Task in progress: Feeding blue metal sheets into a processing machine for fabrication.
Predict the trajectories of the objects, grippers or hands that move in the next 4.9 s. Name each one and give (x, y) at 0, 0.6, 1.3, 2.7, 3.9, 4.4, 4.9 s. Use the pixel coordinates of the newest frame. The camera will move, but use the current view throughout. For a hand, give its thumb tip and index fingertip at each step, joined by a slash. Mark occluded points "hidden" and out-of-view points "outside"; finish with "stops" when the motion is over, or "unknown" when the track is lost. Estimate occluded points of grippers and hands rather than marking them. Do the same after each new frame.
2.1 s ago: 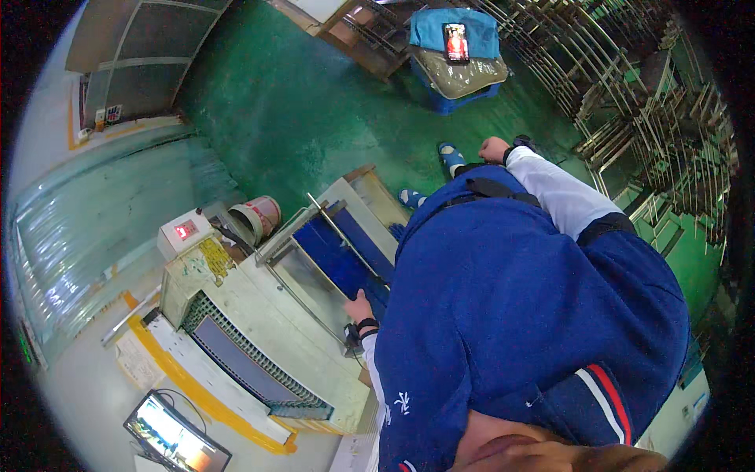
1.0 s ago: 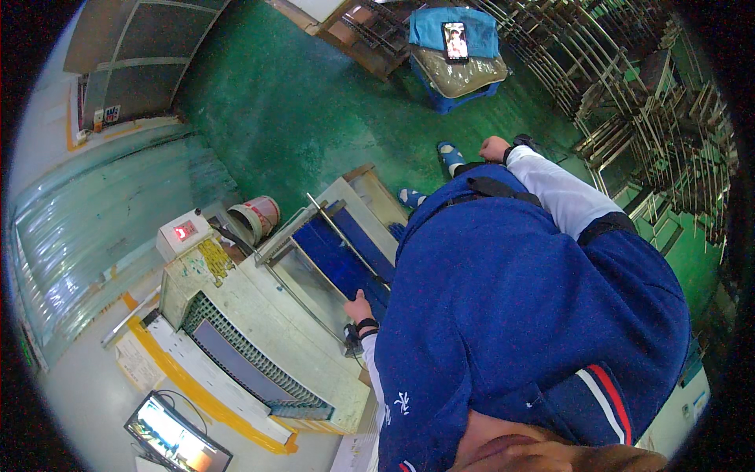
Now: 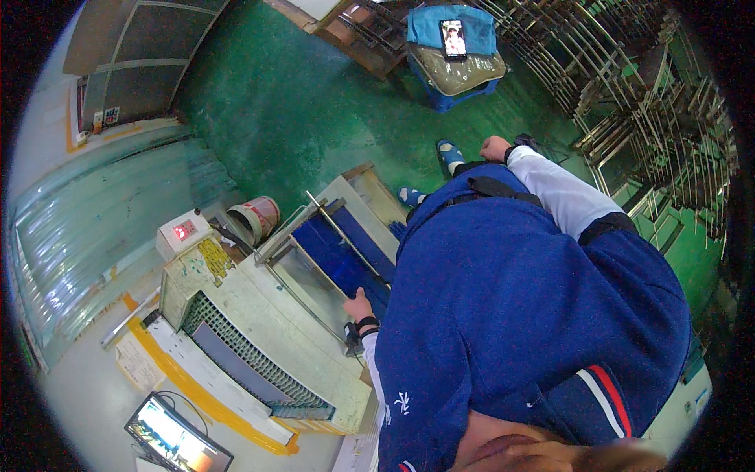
blue metal sheet: (346, 254) (346, 255) (346, 255) (325, 297) (270, 353) (266, 362) (249, 356)
left hand: (361, 288)/(357, 300) (360, 288)/(356, 298) (360, 288)/(358, 301) (334, 339)/(328, 339) (298, 376)/(296, 379) (277, 373)/(277, 366) (261, 359)/(260, 342)
right hand: (483, 154)/(485, 153) (481, 157)/(483, 156) (478, 159)/(481, 157) (454, 164)/(461, 164) (461, 154)/(462, 153) (457, 156)/(461, 158) (471, 159)/(470, 155)

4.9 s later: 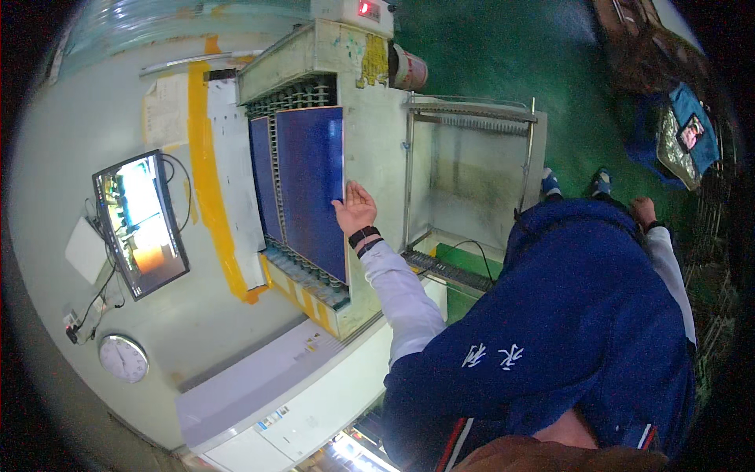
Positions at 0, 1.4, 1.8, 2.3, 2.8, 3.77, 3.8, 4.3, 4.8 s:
blue metal sheet: (311, 189) (293, 184) stops
left hand: (332, 203)/(349, 185) (530, 167)/(521, 165) (530, 170)/(519, 165) (513, 161)/(508, 169) (423, 163)/(422, 169) (422, 132)/(420, 139) (422, 130)/(420, 138) (421, 139)/(418, 144) (422, 135)/(417, 144)
right hand: (633, 206)/(635, 203) (650, 227)/(649, 231) (653, 236)/(654, 235) (654, 225)/(654, 230) (645, 217)/(645, 221) (631, 209)/(632, 211) (628, 204)/(630, 206) (591, 168)/(592, 169) (570, 130)/(573, 133)

